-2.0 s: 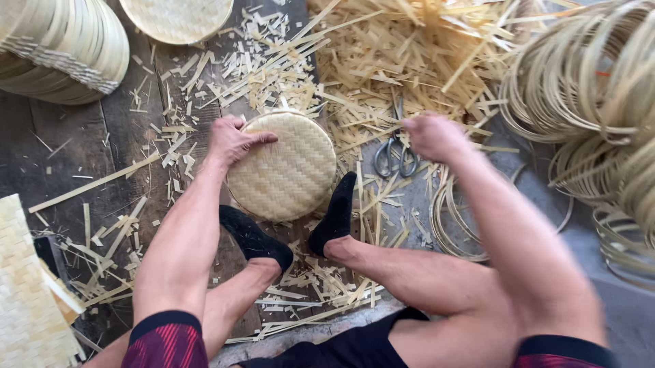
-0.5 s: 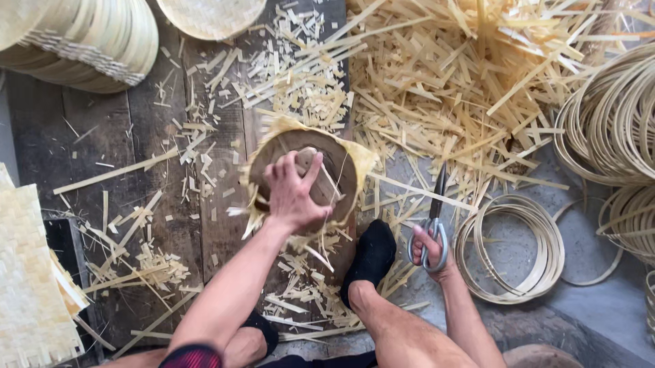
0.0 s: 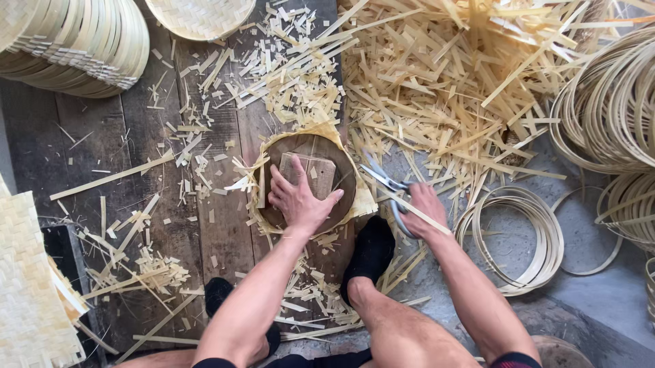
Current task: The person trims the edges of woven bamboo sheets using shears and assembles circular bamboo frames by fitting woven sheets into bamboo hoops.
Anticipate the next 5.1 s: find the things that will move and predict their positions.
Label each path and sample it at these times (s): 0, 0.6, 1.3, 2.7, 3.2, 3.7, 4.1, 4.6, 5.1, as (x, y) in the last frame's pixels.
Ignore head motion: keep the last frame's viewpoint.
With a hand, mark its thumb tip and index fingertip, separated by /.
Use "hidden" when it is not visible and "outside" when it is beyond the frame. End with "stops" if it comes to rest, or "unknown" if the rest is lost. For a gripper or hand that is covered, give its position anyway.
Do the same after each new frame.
metal shears: (395, 190) (369, 164) (364, 162) (360, 163) (355, 161) (350, 158) (348, 160) (344, 158) (348, 166)
round wooden mold with block handle: (307, 182) (313, 185) (312, 193) (304, 193) (307, 194) (298, 192) (300, 195) stops
round woven bamboo tray: (307, 182) (313, 185) (312, 193) (304, 193) (307, 194) (298, 192) (300, 195) stops
left hand: (341, 193)/(291, 153) (337, 205)/(309, 155) (316, 227)/(331, 170) (309, 233)/(329, 179) (334, 213)/(310, 162) (318, 221)/(318, 167) (308, 233)/(325, 184) (327, 204)/(290, 160) (320, 226)/(309, 171)
right hand: (391, 202)/(409, 191) (377, 172)/(392, 164) (378, 172)/(394, 160) (377, 165)/(383, 153) (370, 174)/(382, 155) (367, 169)/(376, 154) (365, 173)/(377, 156) (359, 170)/(372, 159) (372, 174)/(375, 169)

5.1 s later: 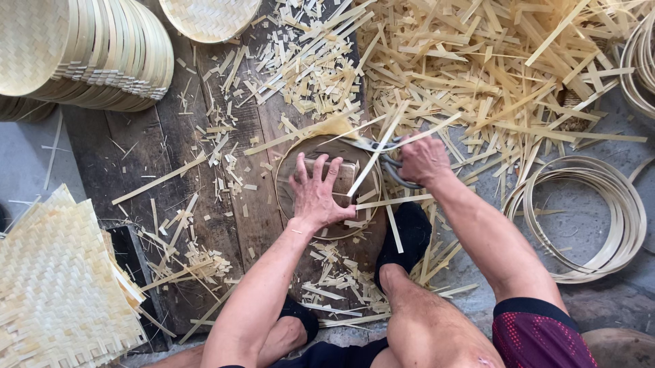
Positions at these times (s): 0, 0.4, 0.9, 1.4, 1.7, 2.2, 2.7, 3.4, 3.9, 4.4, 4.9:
metal shears: (381, 151) (377, 151) (382, 157) (384, 154) (379, 151) (465, 122) (511, 109) stops
round wooden mold with block handle: (329, 187) (328, 189) (324, 192) (323, 191) (325, 192) (320, 186) (342, 191) (341, 183) (340, 191) (360, 151) (380, 136)
round woven bamboo tray: (329, 187) (328, 189) (324, 192) (323, 191) (325, 192) (320, 186) (343, 188) (341, 183) (340, 191) (360, 152) (357, 124)
left hand: (353, 215)/(339, 160) (345, 221)/(347, 169) (330, 234)/(353, 181) (345, 221)/(323, 153) (343, 227)/(336, 156) (346, 193)/(289, 155) (339, 132)/(334, 133) (295, 165)/(291, 169) (293, 182)/(287, 181) (345, 190)/(347, 186) (346, 155)/(331, 142)
right hand: (409, 158)/(413, 153) (401, 158)/(410, 141) (401, 166)/(406, 141) (412, 152)/(417, 149) (405, 155)/(407, 141) (444, 149)/(464, 146) (388, 173)/(393, 173) (394, 191)/(399, 196) (387, 194)/(390, 194) (407, 174)/(404, 180) (394, 151)/(433, 108)

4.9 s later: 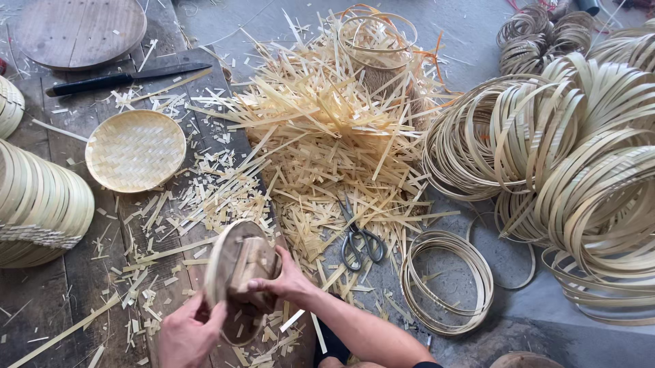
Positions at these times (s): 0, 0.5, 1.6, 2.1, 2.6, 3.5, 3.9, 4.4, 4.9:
round wooden mold with block handle: (247, 278) (248, 250) (259, 298) (230, 300) (199, 303) (199, 303) (199, 303) (199, 303) hidden
round woven bamboo tray: (223, 274) (227, 245) (200, 314) (194, 308) (166, 255) outside outside outside hidden
square woven bamboo sheet: outside outside outside outside outside outside outside outside (187, 310)
left hand: (218, 304)/(203, 298) (220, 277)/(214, 257) (130, 301)/(142, 308) (257, 273)/(228, 265) (168, 306)/(163, 309) outside outside outside outside/(235, 342)
right hand: (254, 285)/(280, 245) (244, 272)/(282, 210) (289, 301)/(280, 295) (282, 323)/(283, 319) (283, 309)/(283, 306) (289, 303)/(291, 300) (283, 304)/(284, 301) (283, 299)/(284, 296) (264, 291)/(265, 286)

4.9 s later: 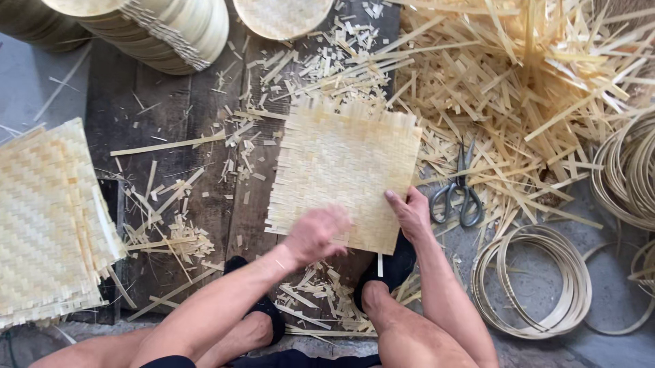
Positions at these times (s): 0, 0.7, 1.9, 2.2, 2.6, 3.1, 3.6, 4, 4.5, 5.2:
square woven bamboo sheet: (346, 176) (341, 174) (375, 176) stops
thin bamboo hoop: hidden hidden (559, 276) (594, 262) (468, 133) (456, 326) (430, 248) (405, 196) (387, 231) (373, 192)
left hand: (345, 252)/(351, 223) (321, 217)/(331, 180) (331, 231)/(349, 191) (352, 221)/(358, 184) (486, 213)/(488, 185) (408, 129)/(428, 197) (383, 117)/(399, 162) (317, 113)/(336, 128) (370, 152)/(349, 174) (292, 128)/(297, 153)
right hand: (387, 193)/(387, 188) (382, 190)/(388, 187) (517, 298)/(523, 295) (547, 270)/(553, 269) (539, 234)/(581, 201) (430, 206)/(444, 194) (421, 179)/(454, 143) (558, 145)/(504, 149) (457, 172)/(475, 212) (490, 157)/(465, 191)

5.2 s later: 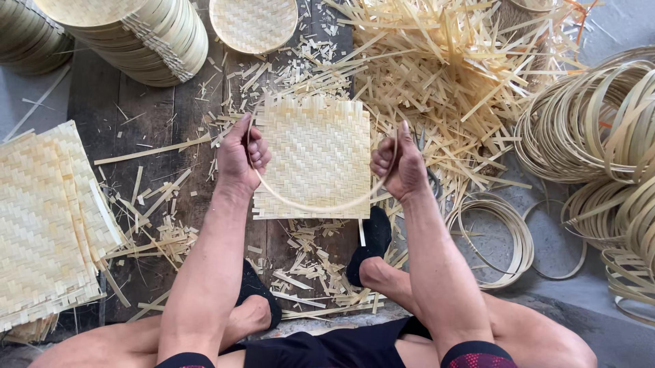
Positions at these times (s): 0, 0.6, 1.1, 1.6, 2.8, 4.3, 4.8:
square woven bamboo sheet: (312, 157) (312, 157) (312, 157) (312, 157) (300, 137) (308, 151) (307, 150)
thin bamboo hoop: (321, 164) (306, 146) (303, 161) (303, 157) (303, 163) (303, 177) (301, 175)
left hand: (245, 114)/(251, 136) (242, 142)/(250, 141) (259, 167)/(255, 156) (258, 162)/(251, 156) (277, 141)/(269, 132) (311, 131)/(311, 134) (278, 129)/(268, 153)
right hand: (406, 125)/(393, 154) (369, 143)/(370, 144) (349, 160)/(354, 155) (348, 157)/(353, 154) (314, 188)/(323, 155) (337, 138)/(338, 158) (337, 137)/(335, 157)

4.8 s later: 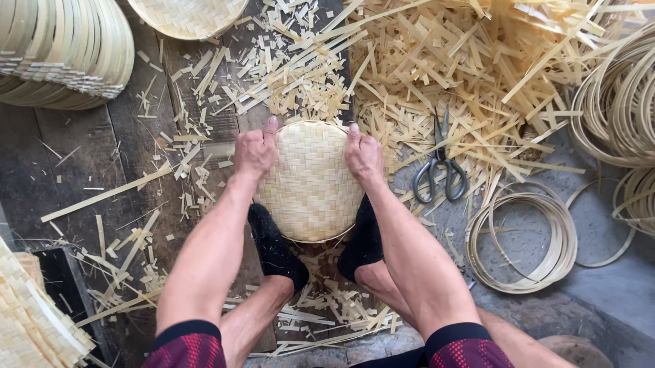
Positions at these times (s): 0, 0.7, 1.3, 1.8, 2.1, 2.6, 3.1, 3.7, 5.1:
metal shears: (440, 155) (440, 155) (419, 164) (450, 217) (422, 217) (372, 185) (367, 182) (374, 187) (371, 181)
round wooden mold with block handle: hidden (360, 157) (285, 218) (295, 209) (300, 212) (302, 211) (304, 212) (303, 211) (299, 221)
square woven bamboo sheet: (309, 181) (369, 154) (284, 217) (297, 206) (305, 209) (305, 209) (304, 210) (303, 211) (297, 222)
thin bamboo hoop: (309, 181) (364, 171) (285, 218) (295, 209) (300, 212) (302, 211) (304, 212) (303, 211) (299, 221)
left hand: (270, 123)/(263, 156) (340, 188)/(319, 183) (302, 244)/(263, 204) (328, 238)/(309, 172) (299, 259)/(329, 198) (326, 233)/(289, 178) (315, 244)/(303, 177) (318, 237)/(304, 177) (322, 243)/(287, 186)
right hand: (353, 126)/(352, 146) (545, 184)/(547, 192) (409, 198)/(428, 181) (429, 219)/(433, 233) (407, 221)/(421, 216) (382, 197)/(395, 187) (382, 188)/(391, 177) (380, 194)/(397, 185) (378, 191)/(396, 172)

